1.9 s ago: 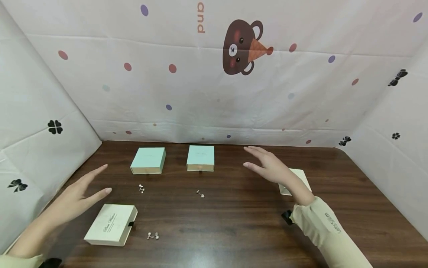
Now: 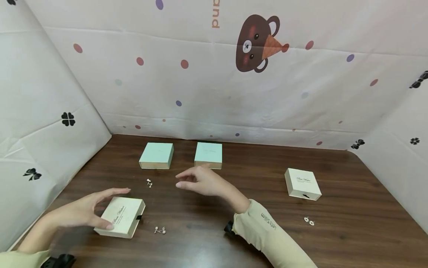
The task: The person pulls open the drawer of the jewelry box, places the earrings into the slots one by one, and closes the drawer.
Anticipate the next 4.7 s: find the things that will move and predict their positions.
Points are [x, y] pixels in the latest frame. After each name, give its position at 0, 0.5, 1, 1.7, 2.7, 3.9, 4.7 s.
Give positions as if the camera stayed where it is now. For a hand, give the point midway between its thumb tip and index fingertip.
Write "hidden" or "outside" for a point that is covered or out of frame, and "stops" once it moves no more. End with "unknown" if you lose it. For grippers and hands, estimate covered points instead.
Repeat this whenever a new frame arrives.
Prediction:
right hand: [176, 184] [159, 201] [147, 211] [139, 218] [139, 223] [145, 222] [150, 224]

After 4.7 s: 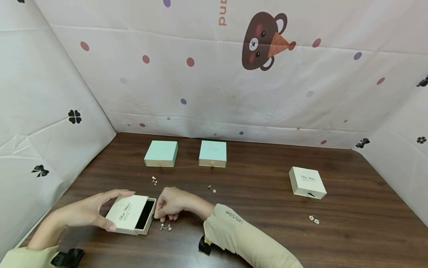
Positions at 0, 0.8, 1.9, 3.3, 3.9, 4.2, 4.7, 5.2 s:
small silver stud earring: [169, 227] [169, 227] [169, 227] [169, 227] [173, 227] [176, 222] [174, 212] [172, 206]
right hand: [156, 221] [163, 222] [169, 222] [170, 226] [174, 228] [177, 222] [174, 215] [173, 210]

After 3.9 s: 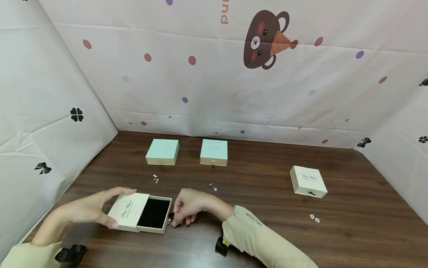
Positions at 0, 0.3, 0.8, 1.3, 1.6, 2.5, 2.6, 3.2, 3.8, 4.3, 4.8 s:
small silver stud earring: [174, 225] [177, 220] [175, 210] [173, 204] [167, 201] [160, 200] [158, 201] [151, 203] [150, 206] [154, 206] [154, 208]
right hand: [175, 226] [178, 220] [175, 213] [174, 208] [166, 206] [158, 204] [156, 204] [149, 207] [149, 208] [153, 212] [153, 212]

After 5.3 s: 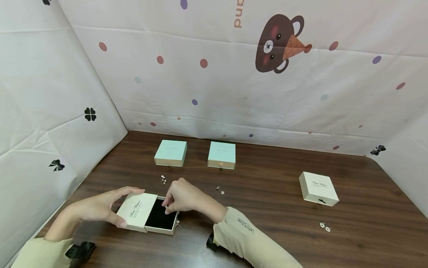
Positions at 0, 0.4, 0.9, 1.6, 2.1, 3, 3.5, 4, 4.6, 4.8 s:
right hand: [164, 213] [166, 214] [166, 211] [177, 205] [180, 212] [180, 223] [178, 225] [180, 226] [184, 224] [187, 220]

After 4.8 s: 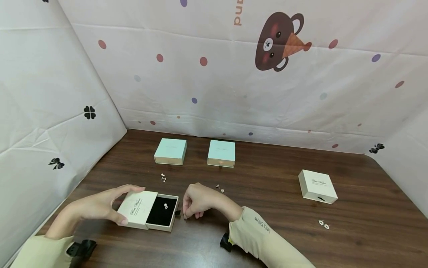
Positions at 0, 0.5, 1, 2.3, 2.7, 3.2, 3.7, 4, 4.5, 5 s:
small silver stud earring: [185, 218] [186, 217] [187, 217] [181, 206] [180, 204] [174, 203] [170, 202] [166, 204] [163, 211] [163, 213]
right hand: [187, 218] [187, 220] [190, 223] [180, 207] [178, 210] [171, 209] [167, 208] [164, 210] [160, 215] [160, 218]

